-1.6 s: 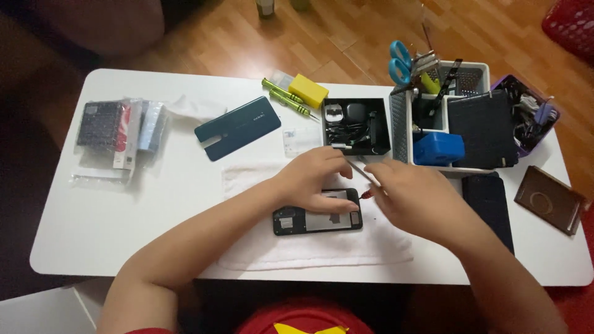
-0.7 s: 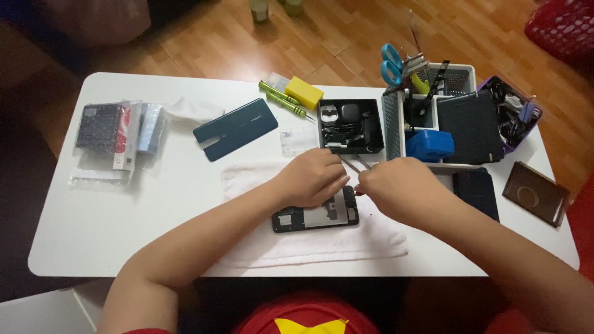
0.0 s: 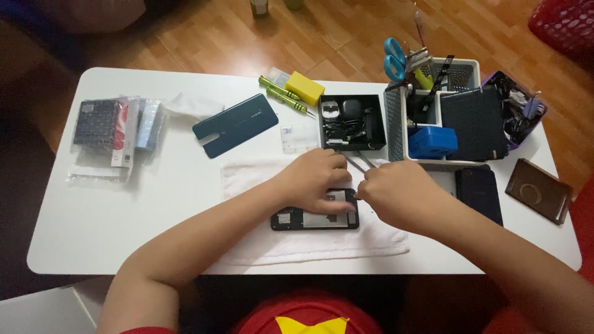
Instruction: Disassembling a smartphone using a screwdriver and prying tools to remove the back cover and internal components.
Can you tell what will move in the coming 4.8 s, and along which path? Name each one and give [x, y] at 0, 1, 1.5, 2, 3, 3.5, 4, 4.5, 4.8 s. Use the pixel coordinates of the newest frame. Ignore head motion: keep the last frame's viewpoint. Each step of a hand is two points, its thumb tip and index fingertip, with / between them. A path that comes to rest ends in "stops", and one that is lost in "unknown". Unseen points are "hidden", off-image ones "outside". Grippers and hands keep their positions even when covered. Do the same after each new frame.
red precision screwdriver: [358, 196] [365, 188] hidden hidden [367, 192] [372, 194] [366, 194] stops
left hand: [354, 206]/[345, 184] [344, 229]/[344, 187] [348, 228]/[349, 190] [345, 228]/[352, 190] [346, 228]/[348, 185] [345, 229]/[347, 186] [347, 230]/[349, 185] [348, 227]/[358, 186] [345, 229]/[350, 185]
right hand: [375, 195]/[368, 196] [388, 185]/[375, 176] [373, 192]/[353, 188] [375, 192]/[351, 190] [384, 192]/[367, 190] [386, 185]/[376, 182] [379, 193]/[359, 186] [379, 191]/[353, 187] [387, 196]/[364, 189]

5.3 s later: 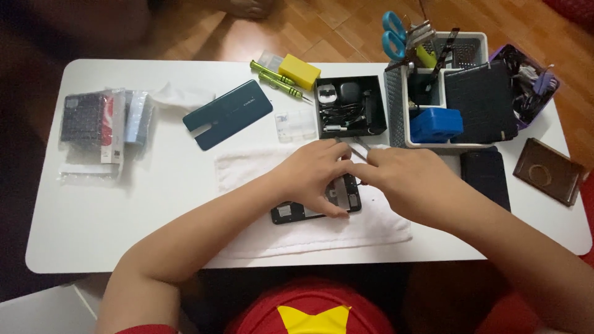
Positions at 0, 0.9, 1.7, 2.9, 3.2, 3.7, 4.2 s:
left hand: [347, 216]/[354, 172] [346, 216]/[350, 172] [348, 216]/[349, 172] [348, 216]/[349, 179] [348, 215]/[340, 178] [347, 216]/[349, 179] [347, 217]/[354, 183]
right hand: [376, 182]/[357, 176] [379, 181]/[360, 178] [369, 183]/[369, 178] [372, 184]/[342, 169] [374, 186]/[350, 174] [372, 192]/[348, 173] [366, 192]/[347, 173]

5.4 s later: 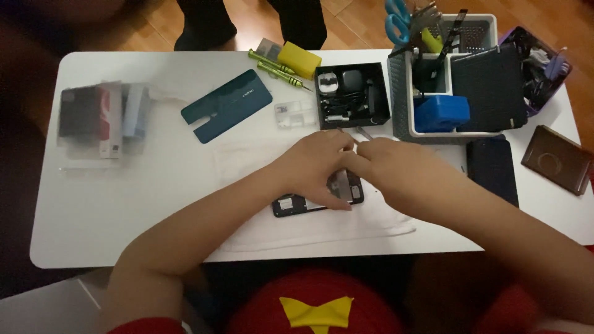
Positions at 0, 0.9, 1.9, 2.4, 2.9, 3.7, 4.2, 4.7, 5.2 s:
left hand: [353, 211]/[364, 173] [350, 207]/[354, 162] [350, 210]/[344, 164] [349, 210]/[342, 165] [349, 209]/[344, 165] [348, 209]/[343, 165] [349, 209]/[343, 165] [349, 210]/[348, 165] [348, 209]/[350, 168]
right hand: [386, 178]/[354, 165] [387, 181]/[369, 182] [402, 184]/[377, 183] [399, 181]/[383, 183] [398, 180]/[382, 181] [399, 182]/[384, 183] [370, 185]/[390, 180] [395, 181]/[379, 180] [397, 186]/[344, 165]

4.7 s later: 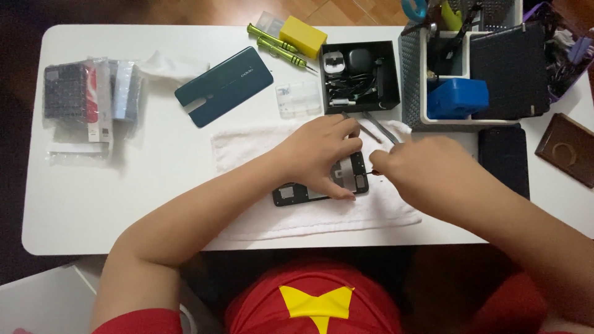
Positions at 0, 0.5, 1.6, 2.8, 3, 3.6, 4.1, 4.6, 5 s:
red precision screwdriver: [379, 172] hidden [381, 171] [376, 173] [375, 173] [420, 167] [411, 179] [380, 178] [380, 178]
left hand: [354, 200]/[354, 152] [353, 198]/[356, 156] [353, 199]/[346, 153] [354, 200]/[348, 152] [354, 199]/[348, 152] [334, 105]/[343, 97] [329, 111]/[337, 106] [338, 112]/[337, 101] [337, 114]/[334, 98]
right hand: [404, 170]/[387, 169] [406, 176]/[350, 153] [392, 174]/[397, 166] [401, 178]/[392, 176] [408, 182]/[395, 176] [457, 177]/[434, 175] [421, 184]/[406, 169] [396, 145]/[390, 134] [341, 104]/[343, 102]

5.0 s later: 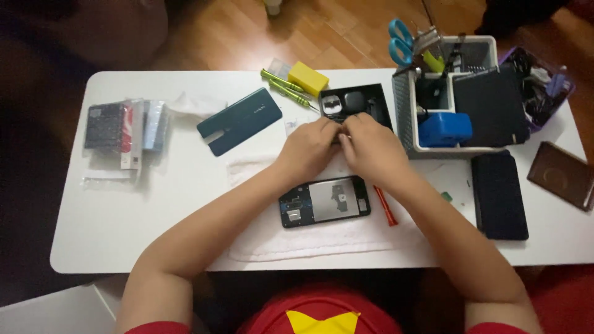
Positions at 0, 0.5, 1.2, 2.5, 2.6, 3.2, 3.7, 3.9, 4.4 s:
small silver metal cylinder: hidden [344, 140] [367, 178] [361, 190] [366, 185] [361, 186] [358, 186] [354, 191] [363, 185]
left hand: [340, 144]/[336, 131] [343, 147]/[339, 131] [347, 143]/[342, 141] stops
right hand: [343, 135]/[344, 134] [347, 136]/[345, 134] [376, 176]/[373, 170] [370, 180]/[363, 180] [376, 177]/[369, 176] [375, 183]/[365, 179] [372, 181]/[362, 179] [367, 187]/[357, 186] [376, 180]/[368, 178]

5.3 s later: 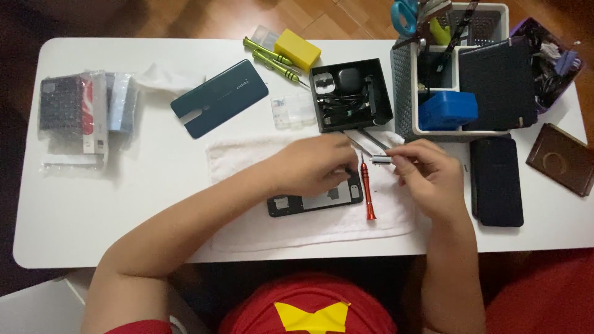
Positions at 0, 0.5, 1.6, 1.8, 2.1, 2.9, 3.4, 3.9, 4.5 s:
small silver metal cylinder: [381, 160] [366, 179] [358, 169] [370, 167] [370, 159] [369, 151] [369, 154] [369, 161] [367, 169]
left hand: [346, 172]/[352, 167] [343, 167]/[345, 166] [371, 182]/[373, 164] [370, 176]/[370, 164] [361, 165]/[361, 152] [357, 151]/[359, 140] [361, 158]/[367, 138] [358, 163]/[365, 159] [363, 169]/[358, 168]
right hand: [396, 156]/[391, 154] [378, 172]/[370, 169] [372, 167]/[364, 163] [376, 163]/[368, 157] [384, 158]/[376, 153] [387, 151]/[371, 146] [379, 156]/[368, 151] [377, 164]/[363, 158] [377, 170]/[360, 170]

